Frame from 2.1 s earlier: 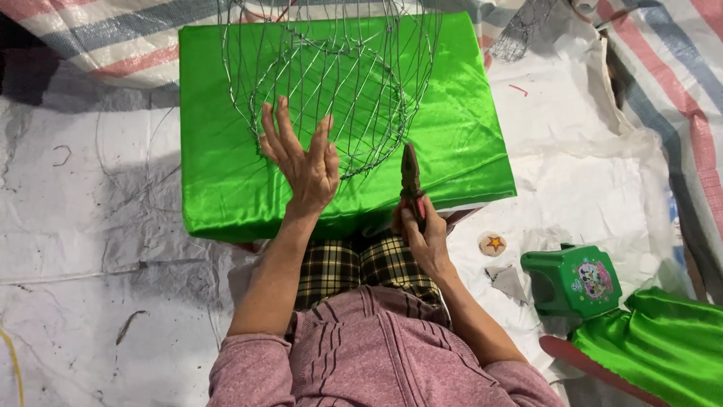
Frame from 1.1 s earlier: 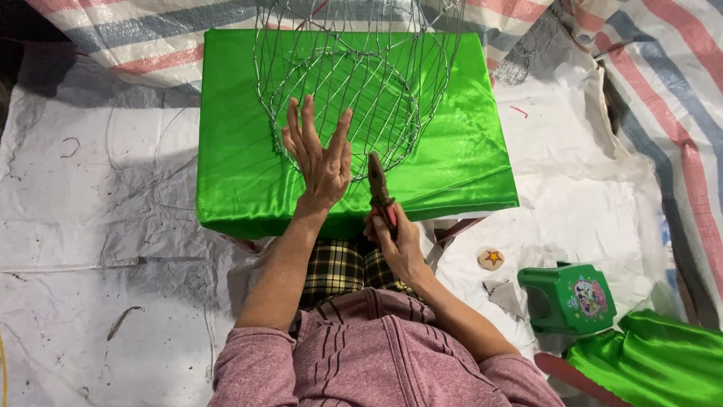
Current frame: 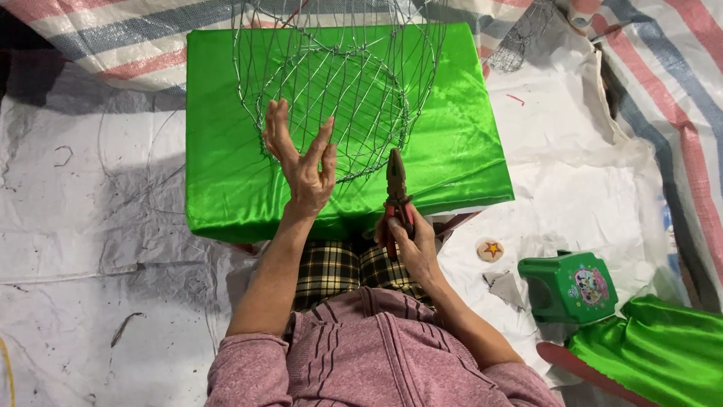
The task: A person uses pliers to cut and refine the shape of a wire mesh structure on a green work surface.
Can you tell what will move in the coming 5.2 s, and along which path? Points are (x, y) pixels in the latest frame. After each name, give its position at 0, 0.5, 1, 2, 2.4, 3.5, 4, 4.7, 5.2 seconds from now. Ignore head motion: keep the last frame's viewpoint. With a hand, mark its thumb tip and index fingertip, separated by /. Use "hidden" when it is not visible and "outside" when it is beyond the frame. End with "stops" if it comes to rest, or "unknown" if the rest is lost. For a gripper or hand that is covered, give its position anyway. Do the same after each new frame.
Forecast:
red-handled pliers: (396, 199) (417, 195) (411, 197) (417, 169) (421, 169) (420, 163) (413, 163) (456, 193) (427, 190)
wire mesh basket frame: (336, 79) (335, 79) (343, 69) (332, 56) (331, 62) (327, 57) (326, 60) (329, 59) (332, 62)
left hand: (329, 140)/(334, 118) (270, 107)/(252, 82) (283, 35)/(275, 42) (363, 150)/(350, 130) (362, 142)/(369, 132) (356, 142)/(370, 132) (357, 141)/(371, 130) (340, 150)/(349, 135) (326, 137)/(317, 115)
right hand: (393, 217)/(385, 211) (407, 215)/(401, 201) (402, 217)/(397, 203) (413, 187)/(414, 183) (413, 185)/(413, 179) (414, 179)/(413, 174) (412, 177)/(411, 170) (447, 206)/(442, 198) (419, 205)/(413, 199)

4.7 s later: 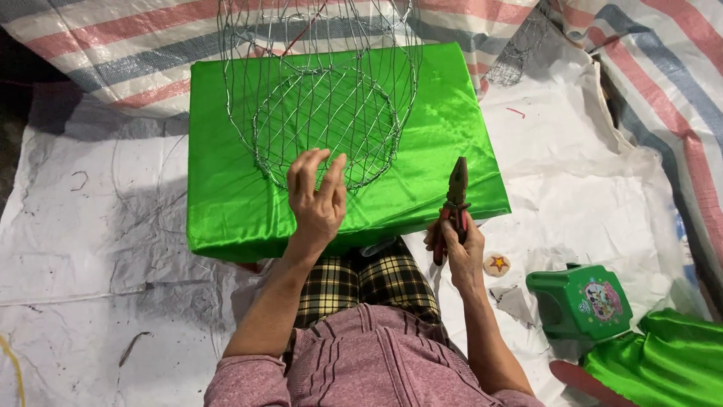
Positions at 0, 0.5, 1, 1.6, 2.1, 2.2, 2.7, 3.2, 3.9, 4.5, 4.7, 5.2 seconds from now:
red-handled pliers: (454, 207) (424, 205) (469, 39) (442, 34) (436, 66) (427, 80) (433, 112) (423, 192) (419, 213) (402, 205) (433, 200) (428, 189)
wire mesh basket frame: (322, 84) (325, 87) (325, 87) (327, 86) (341, 86) (340, 91) (338, 100) (338, 99) (339, 100) (341, 96) (340, 93) (335, 89)
left hand: (337, 170)/(345, 155) (321, 158)/(312, 137) (329, 47)/(305, 29) (323, 12)/(313, 29) outside/(262, 19) (283, 6)/(279, 17) (337, 126)/(325, 114) (359, 174)/(353, 165) stops
right hand: (446, 220)/(441, 212) (417, 220)/(411, 215) (452, 54)/(452, 45) (429, 48)/(428, 37) (419, 93)/(421, 74) (411, 107)/(414, 86) (420, 135)/(424, 120) (415, 208)/(411, 205) (405, 218)/(401, 212) (398, 222)/(398, 217) (421, 216)/(419, 213) (417, 203)/(416, 200)

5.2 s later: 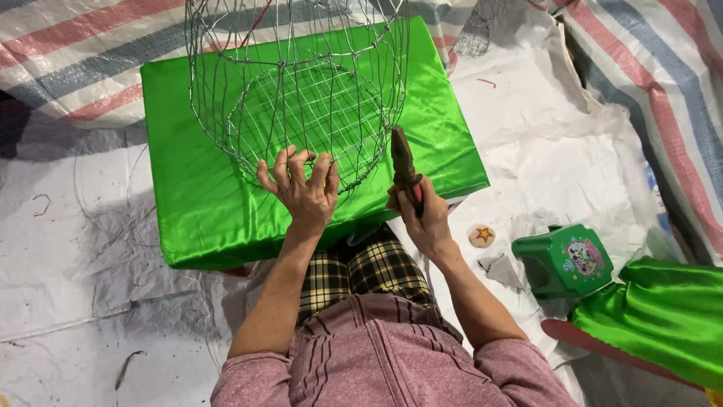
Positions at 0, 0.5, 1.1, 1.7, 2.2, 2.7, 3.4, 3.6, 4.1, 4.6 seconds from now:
red-handled pliers: (406, 176) (396, 173) (456, 96) (426, 35) (416, 41) (426, 107) (378, 207) (378, 209) (371, 215) (377, 202)
wire mesh basket frame: (298, 84) (295, 83) (297, 88) (295, 82) (296, 75) (304, 97) (300, 104) (300, 103) (303, 104) (298, 99)
left hand: (334, 165)/(328, 162) (333, 167)/(326, 163) (309, 148)/(289, 130) (290, 67)/(273, 66) (261, 54)/(253, 65) (265, 79)/(260, 90) (256, 119)/(242, 99) (254, 121)/(243, 99) (260, 123)/(238, 96) (328, 168)/(319, 168)
right hand: (397, 192)/(395, 189) (392, 198)/(390, 192) (444, 114)/(442, 105) (415, 51)/(413, 40) (402, 64)/(403, 46) (407, 131)/(411, 110) (371, 230)/(366, 224) (374, 230)/(367, 222) (371, 229)/(365, 230) (376, 219)/(371, 212)

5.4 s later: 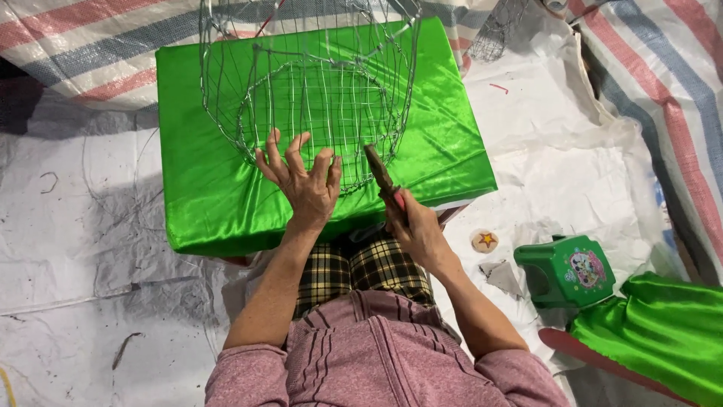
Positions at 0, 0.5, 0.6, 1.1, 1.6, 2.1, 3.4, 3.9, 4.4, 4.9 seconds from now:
red-handled pliers: (389, 190) (395, 190) (403, 184) (402, 177) (411, 166) (451, 175) (436, 143) (413, 157) (464, 145) (485, 36)
left hand: (337, 153)/(329, 154) (337, 152)/(329, 153) (337, 151)/(329, 153) (335, 152)/(328, 154) (334, 152)/(327, 155) (334, 152)/(325, 146) (358, 143)/(367, 139) (358, 142)/(366, 138) (352, 158)/(356, 138) (159, 52)/(132, 24)
right hand: (391, 209)/(389, 203) (392, 204)/(391, 203) (393, 203)/(392, 201) (404, 193)/(403, 191) (403, 188)/(405, 188) (439, 200)/(443, 189) (439, 168)/(435, 159) (424, 174)/(421, 165) (467, 158)/(457, 151) (474, 54)/(471, 44)

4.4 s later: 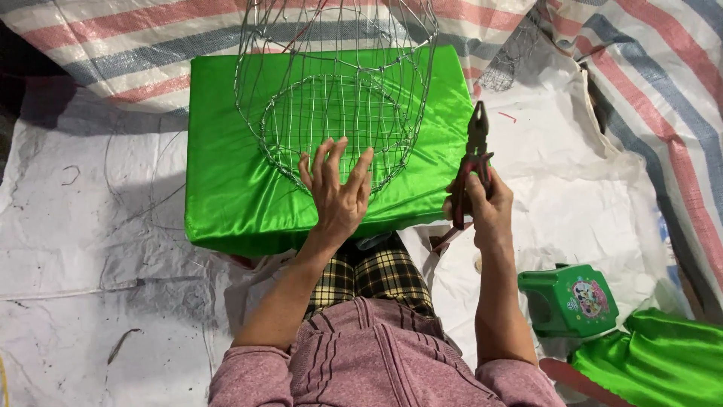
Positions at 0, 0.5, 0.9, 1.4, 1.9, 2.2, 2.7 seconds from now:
red-handled pliers: (473, 162) (498, 61) (479, 35) (445, 18) (442, 19) (443, 20) (468, 23)
wire mesh basket frame: (337, 88) (335, 86) (347, 80) (343, 78) (342, 83) (340, 80) (326, 69)
left hand: (366, 167)/(371, 149) (200, 57)/(180, 31) (257, 52)/(251, 32) (299, 89)/(262, 62) (320, 88)/(294, 75) (298, 72)/(294, 76) outside
right hand: (476, 174)/(467, 168) (488, 77)/(485, 68) (469, 48)/(469, 42) (439, 25)/(436, 28) (430, 28)/(431, 22) (432, 29)/(430, 23) (459, 39)/(455, 27)

